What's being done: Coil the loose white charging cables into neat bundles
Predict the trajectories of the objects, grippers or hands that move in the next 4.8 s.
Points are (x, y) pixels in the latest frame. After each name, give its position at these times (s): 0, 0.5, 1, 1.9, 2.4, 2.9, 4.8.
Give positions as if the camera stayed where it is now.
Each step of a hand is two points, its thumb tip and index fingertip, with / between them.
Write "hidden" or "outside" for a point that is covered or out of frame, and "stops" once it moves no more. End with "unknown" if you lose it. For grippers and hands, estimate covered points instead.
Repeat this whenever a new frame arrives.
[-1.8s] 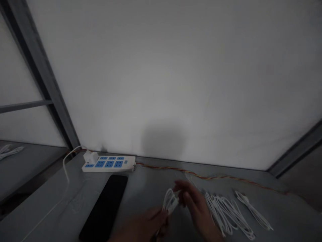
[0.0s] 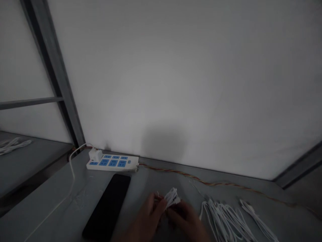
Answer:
white charging cable: (168, 202) (172, 202) (174, 202) (178, 214) (181, 222) (173, 215) hidden
left hand: (167, 196)/(165, 204) (166, 206)/(169, 213) (164, 213)/(170, 208) (161, 227)/(178, 214) (170, 220)/(176, 212) (166, 205)/(171, 203) (167, 218)/(172, 219)
right hand: (166, 207)/(164, 213) (167, 201)/(168, 217) (167, 203)/(162, 214) (172, 216)/(170, 221) (174, 225)/(176, 227) (171, 214)/(170, 224) unknown

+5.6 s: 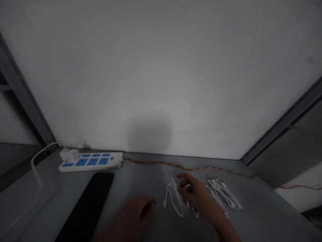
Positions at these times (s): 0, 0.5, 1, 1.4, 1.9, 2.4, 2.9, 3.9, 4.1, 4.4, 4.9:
white charging cable: (180, 200) (176, 205) (166, 193) (166, 194) (167, 207) (157, 205) (157, 204) (163, 214) (166, 214) (162, 204) (160, 200)
white charging cable: (197, 201) (193, 202) (193, 203) (196, 207) (188, 215) (196, 210) (209, 222) (208, 199) stops
left hand: (151, 206)/(156, 202) (156, 229)/(165, 213) (131, 192)/(135, 188) (134, 195)/(138, 182) (164, 239)/(174, 227) (157, 235)/(157, 226) (135, 191)/(138, 188) (146, 223)/(152, 220) (149, 200)/(151, 204) (145, 190)/(147, 185) (134, 191)/(138, 182)
right hand: (181, 188)/(176, 179) (187, 181)/(186, 184) (192, 186)/(188, 182) (193, 187)/(188, 184) (180, 195)/(174, 191) (195, 195)/(186, 196) (183, 191)/(179, 189) (180, 214)/(171, 219) (174, 207)/(170, 208) (171, 189)/(173, 193) (174, 182)/(174, 183)

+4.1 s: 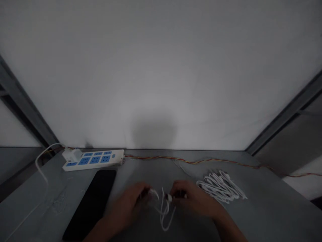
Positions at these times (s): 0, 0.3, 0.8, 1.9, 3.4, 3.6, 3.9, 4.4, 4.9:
white charging cable: (164, 208) (159, 198) (159, 194) (160, 196) (158, 191) (155, 188) (153, 192) (155, 189) (155, 180)
left hand: (150, 194)/(153, 198) (146, 185)/(149, 180) (136, 186)/(140, 177) (151, 194)/(151, 193) (137, 176)/(137, 174) (134, 174)/(132, 169) (128, 168)/(127, 164) (143, 182)/(146, 179) (138, 177)/(141, 172)
right hand: (175, 200)/(172, 201) (172, 182)/(174, 186) (175, 176)/(176, 177) (171, 181)/(171, 180) (176, 176)/(177, 181) (170, 179)/(172, 187) (172, 179)/(177, 189) (173, 184)/(170, 183) (175, 177)/(173, 176)

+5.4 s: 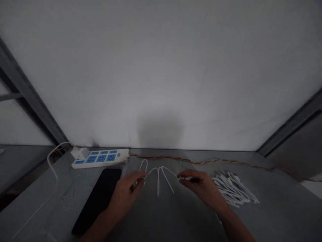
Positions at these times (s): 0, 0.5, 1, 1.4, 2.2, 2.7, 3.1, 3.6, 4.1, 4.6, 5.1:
white charging cable: (159, 178) (158, 179) (157, 180) (158, 183) (163, 193) (159, 186) (158, 187) (160, 174) (163, 175) (162, 175) (163, 192)
left hand: (142, 179)/(147, 177) (144, 180)/(149, 177) (145, 182)/(152, 179) (139, 170)/(141, 164) (141, 184)/(141, 186) (136, 167)/(136, 170) (133, 164)/(132, 167) (126, 160)/(124, 157) (123, 161)/(123, 158) (125, 161)/(125, 159) (144, 181)/(143, 188)
right hand: (180, 178)/(177, 177) (179, 178)/(176, 177) (177, 180)/(176, 180) (178, 179)/(178, 177) (181, 189)/(186, 191) (184, 183)/(188, 188) (191, 184)/(192, 188) (194, 164)/(196, 173) (203, 159)/(199, 161) (200, 159)/(204, 169) (176, 175)/(181, 184)

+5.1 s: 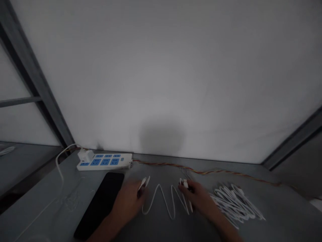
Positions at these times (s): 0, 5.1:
white charging cable: (166, 200) (149, 187)
left hand: (147, 187)/(145, 194) (151, 181)/(158, 189)
right hand: (178, 184)/(184, 193) (195, 178)/(194, 183)

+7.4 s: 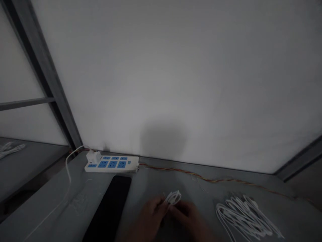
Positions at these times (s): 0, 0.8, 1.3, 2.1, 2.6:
white charging cable: (171, 201) (174, 199) (175, 200) (176, 201) (180, 219)
left hand: (169, 200)/(172, 205) (168, 206)/(173, 199) (169, 211)/(174, 200) (174, 217)/(179, 197) (175, 228)/(182, 212)
right hand: (167, 205)/(164, 208) (168, 200)/(168, 213) unknown

